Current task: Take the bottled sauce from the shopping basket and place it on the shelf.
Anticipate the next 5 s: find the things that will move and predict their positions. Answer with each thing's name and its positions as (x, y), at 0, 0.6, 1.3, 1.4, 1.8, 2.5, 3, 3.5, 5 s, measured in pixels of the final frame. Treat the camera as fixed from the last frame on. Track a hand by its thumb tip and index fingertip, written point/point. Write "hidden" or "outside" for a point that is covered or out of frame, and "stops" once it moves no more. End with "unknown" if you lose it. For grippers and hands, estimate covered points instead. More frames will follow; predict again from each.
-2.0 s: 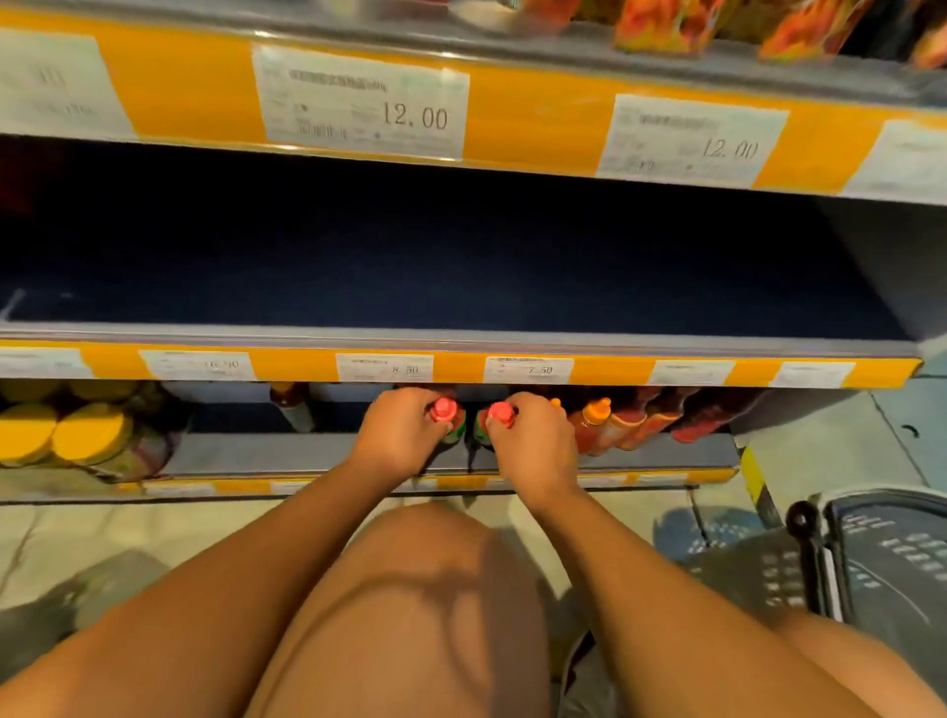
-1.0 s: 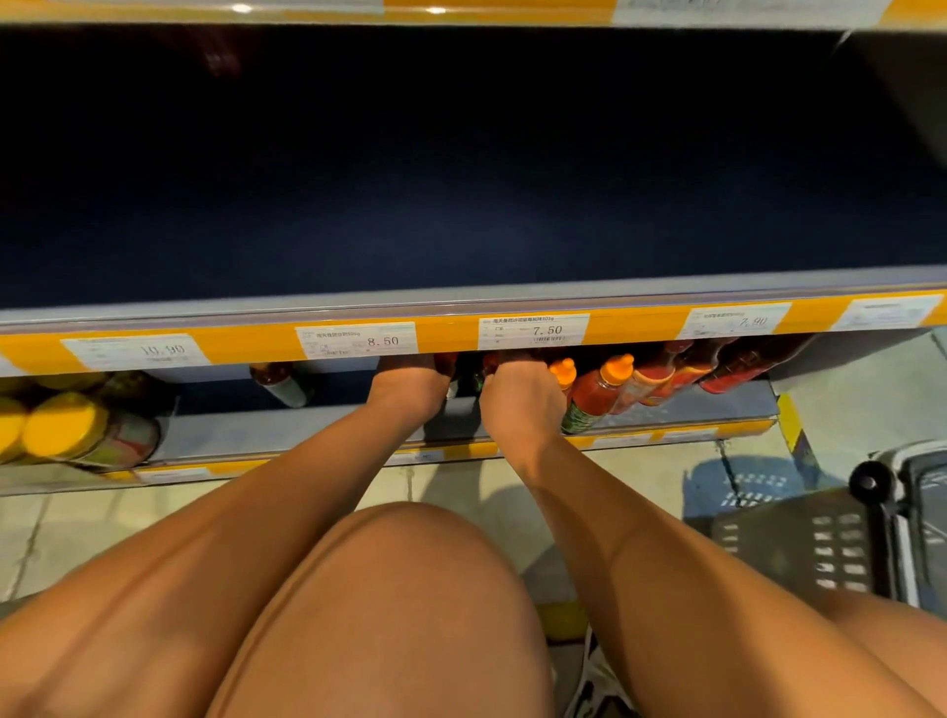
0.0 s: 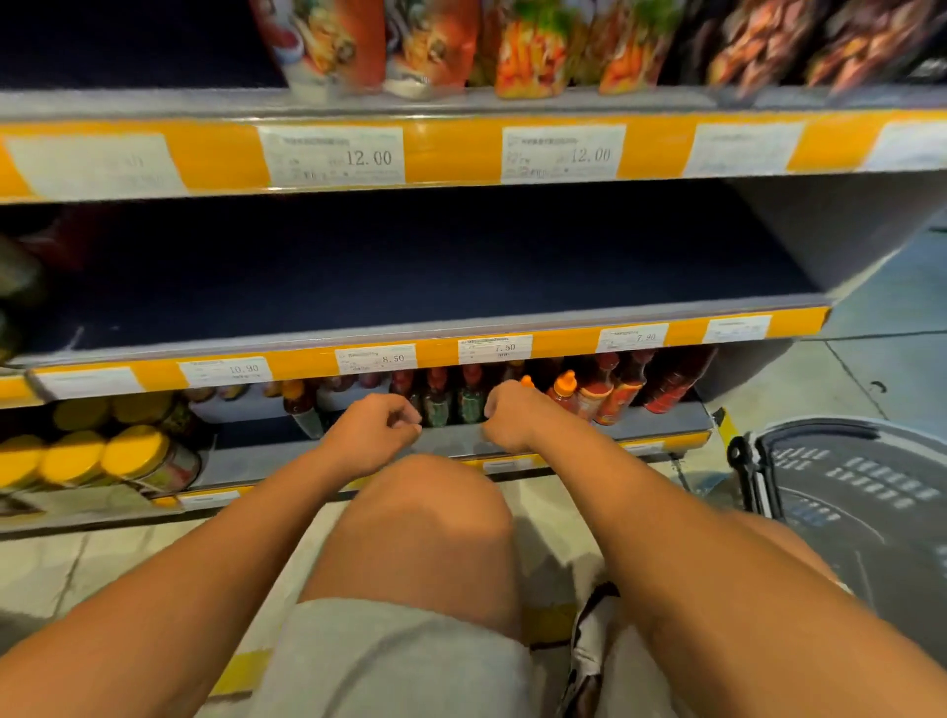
red-capped sauce bottle with green label: hidden (813, 691) (813, 691) (813, 691) hidden hidden hidden outside (400, 424)
red-capped sauce bottle with green label: hidden (855, 686) (855, 686) (855, 686) (854, 683) (852, 678) (875, 679) outside (481, 404)
left hand: (417, 427)/(418, 427) (688, 423)/(689, 420) outside outside outside/(857, 700) (816, 696)/(840, 660) (876, 662)/(877, 660) outside (395, 425)/(395, 404)
right hand: (492, 428)/(493, 423) (878, 573)/(861, 536) outside outside (884, 704)/(872, 683) (878, 713)/(859, 677) (894, 699)/(874, 668) outside (486, 398)/(484, 398)

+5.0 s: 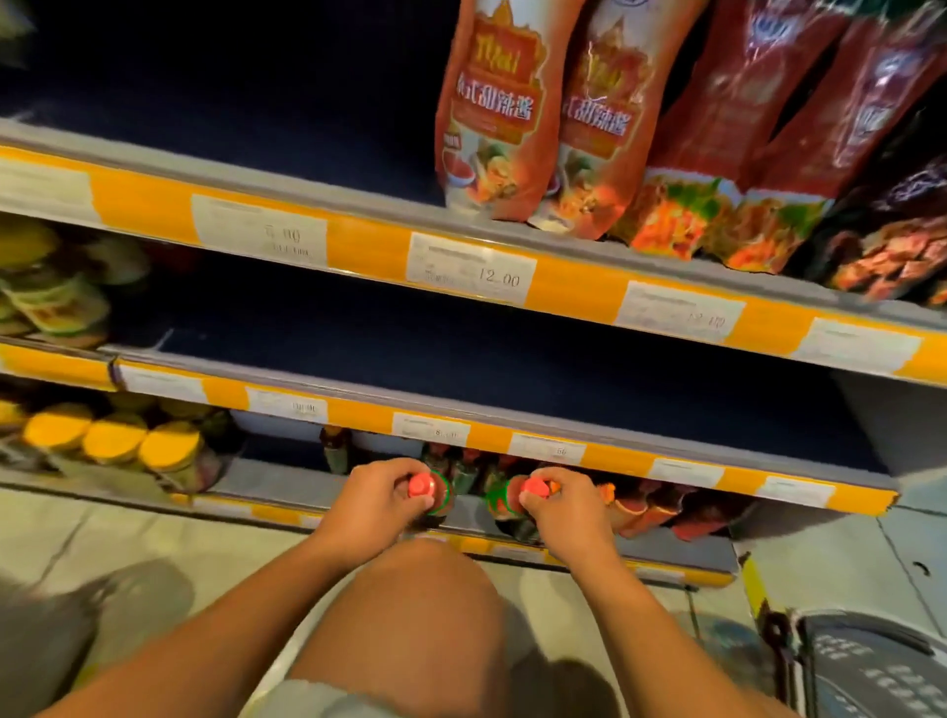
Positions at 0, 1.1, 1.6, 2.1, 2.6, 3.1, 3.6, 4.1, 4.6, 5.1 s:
red-capped sauce bottle with green label: (431, 493) (467, 497) (464, 499) (472, 500) stops
left hand: (431, 501)/(435, 479) (474, 485)/(463, 497) (455, 493)/(459, 482) (491, 514)/(487, 512) outside outside outside outside outside outside
right hand: (525, 496)/(523, 495) (519, 498)/(509, 496) (516, 507)/(514, 495) (554, 550)/(548, 536) outside outside outside outside outside outside

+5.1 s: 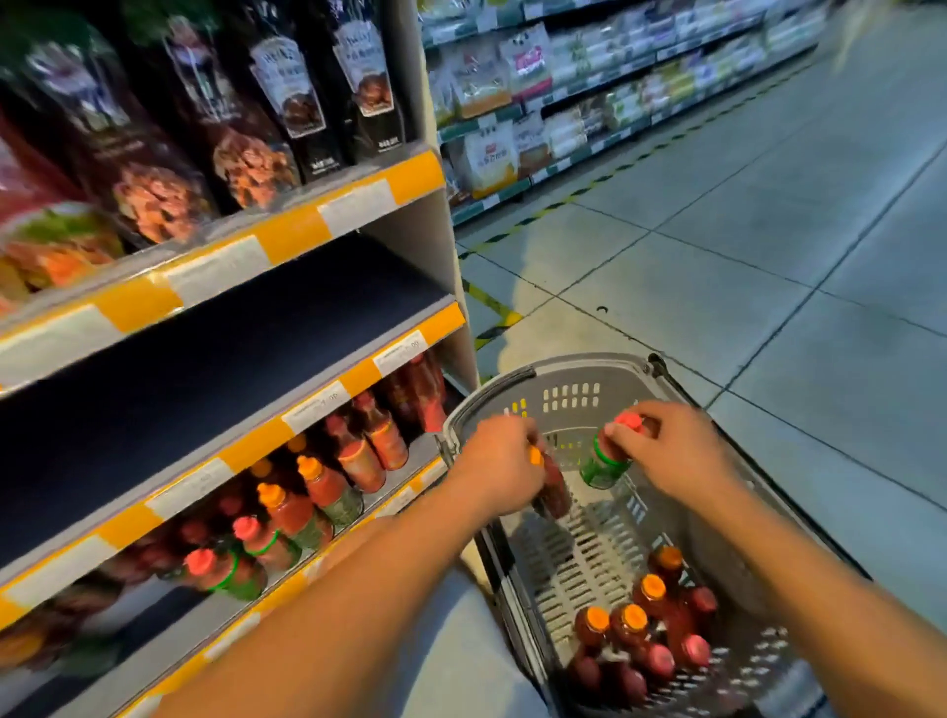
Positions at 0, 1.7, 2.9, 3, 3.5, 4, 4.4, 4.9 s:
orange-capped sauce bottle with green label: (549, 481) (46, 683) (122, 610) (123, 608) hidden hidden hidden hidden
red-capped sauce bottle with green label: (611, 452) (138, 620) (175, 603) (171, 602) (181, 603) stops
left hand: (532, 464)/(540, 457) (50, 676)/(35, 659) (109, 609)/(111, 623) (93, 605)/(104, 599) (109, 637)/(105, 622) (190, 521)/(200, 501) (521, 533)/(534, 499) (649, 582)/(636, 575)
right hand: (606, 428)/(619, 438) (131, 614)/(129, 613) (172, 595)/(168, 582) (176, 590)/(170, 586) (156, 606)/(156, 595) (337, 490)/(321, 475) (638, 526)/(629, 495) (667, 582)/(654, 563)

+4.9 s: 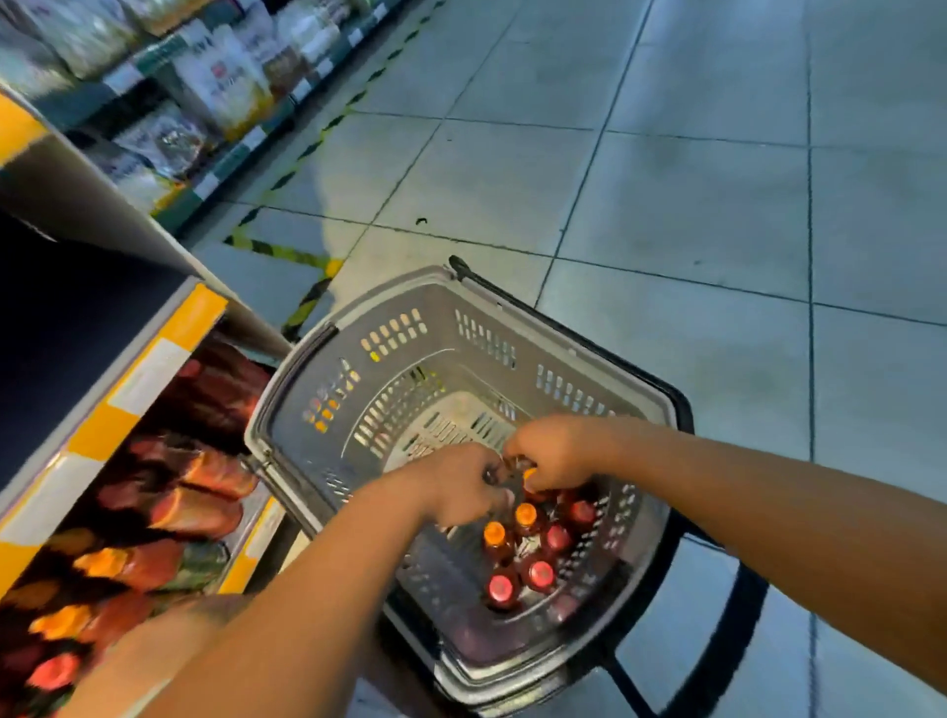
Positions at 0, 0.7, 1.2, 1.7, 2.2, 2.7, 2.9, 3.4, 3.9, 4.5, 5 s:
orange-capped sauce bottle with green label: (497, 542) hidden hidden (395, 429) outside outside outside outside outside outside outside
orange-capped sauce bottle with green label: (527, 523) (522, 520) (514, 506) (464, 403) (144, 478) outside outside outside outside outside outside
left hand: (509, 497)/(499, 493) (491, 555)/(493, 542) (478, 553)/(484, 525) (394, 426)/(373, 416) outside unknown
right hand: (531, 483)/(519, 468) (527, 510)/(522, 501) (513, 502)/(514, 497) (466, 407)/(473, 400) (186, 465)/(189, 455) outside outside outside outside outside outside

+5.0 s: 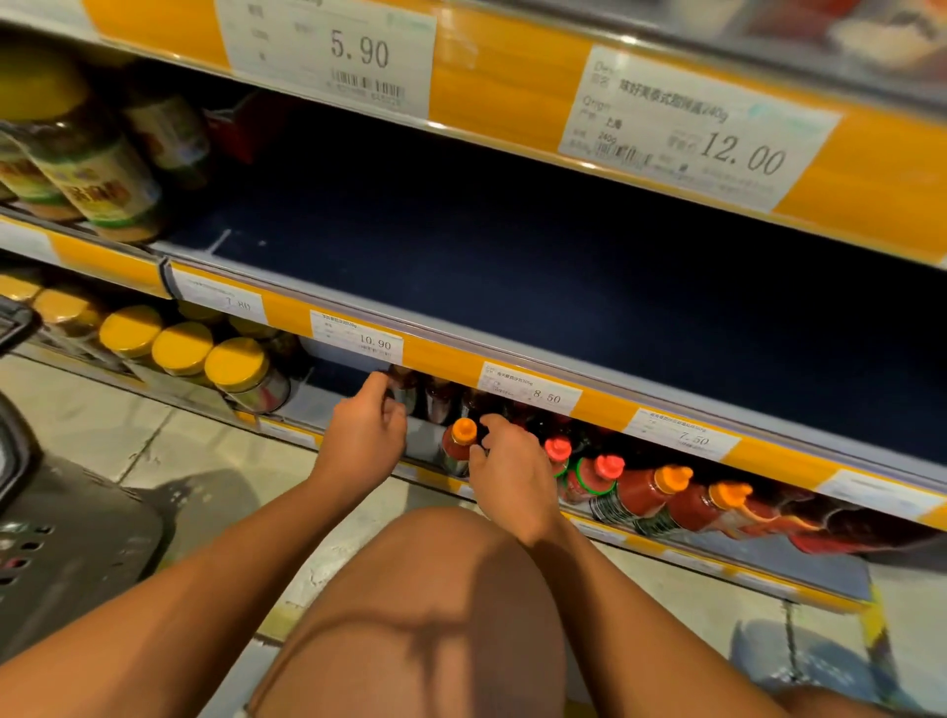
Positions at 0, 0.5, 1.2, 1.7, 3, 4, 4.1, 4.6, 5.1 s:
orange-capped sauce bottle with green label: outside outside outside outside outside outside (814, 576) (245, 427) (343, 438)
orange-capped sauce bottle with green label: outside outside outside outside outside outside outside (489, 481) (471, 453)
left hand: (398, 409)/(397, 400) (575, 476)/(606, 434) outside outside outside outside outside (128, 474)/(133, 409) (328, 447)/(318, 422)
right hand: (477, 441)/(479, 423) (635, 499)/(638, 451) outside outside outside outside outside (486, 495)/(507, 505) (467, 461)/(465, 435)

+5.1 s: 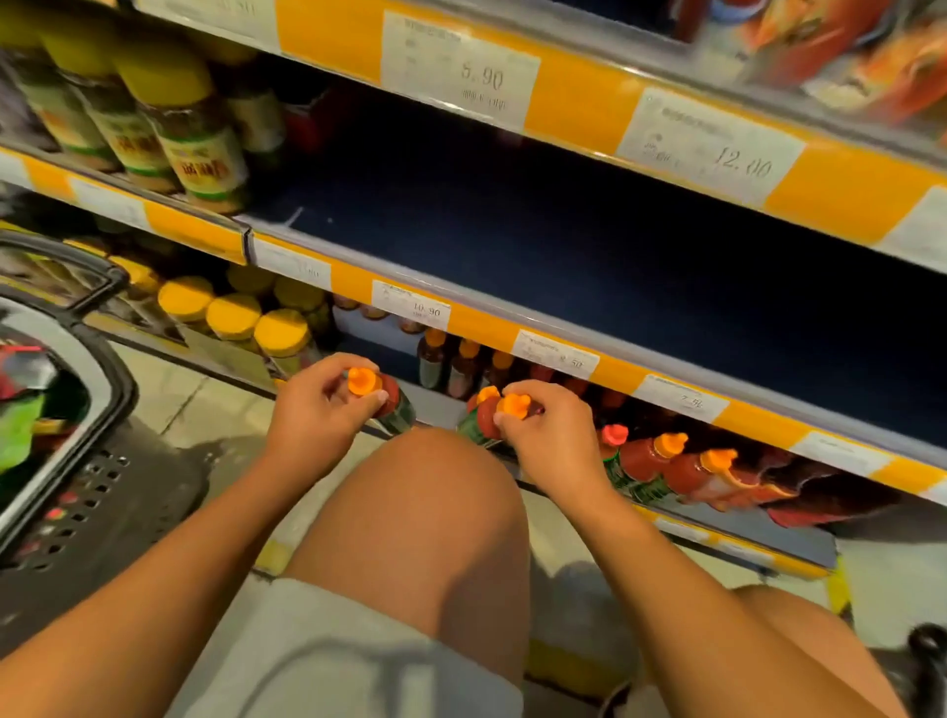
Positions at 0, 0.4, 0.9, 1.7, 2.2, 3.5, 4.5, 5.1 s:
orange-capped sauce bottle with green label: (383, 398) (404, 388) (414, 384) (427, 396) (427, 396) hidden hidden hidden
orange-capped sauce bottle with green label: (496, 416) (455, 405) (446, 398) (459, 400) (459, 400) hidden hidden hidden
left hand: (383, 397)/(375, 375) (414, 383)/(412, 364) (426, 377)/(422, 374) (418, 367)/(402, 357) (547, 375)/(556, 368) outside outside outside
right hand: (501, 414)/(499, 393) (465, 398)/(459, 385) (454, 388)/(457, 370) (463, 384)/(470, 375) (628, 479)/(627, 425) outside outside outside

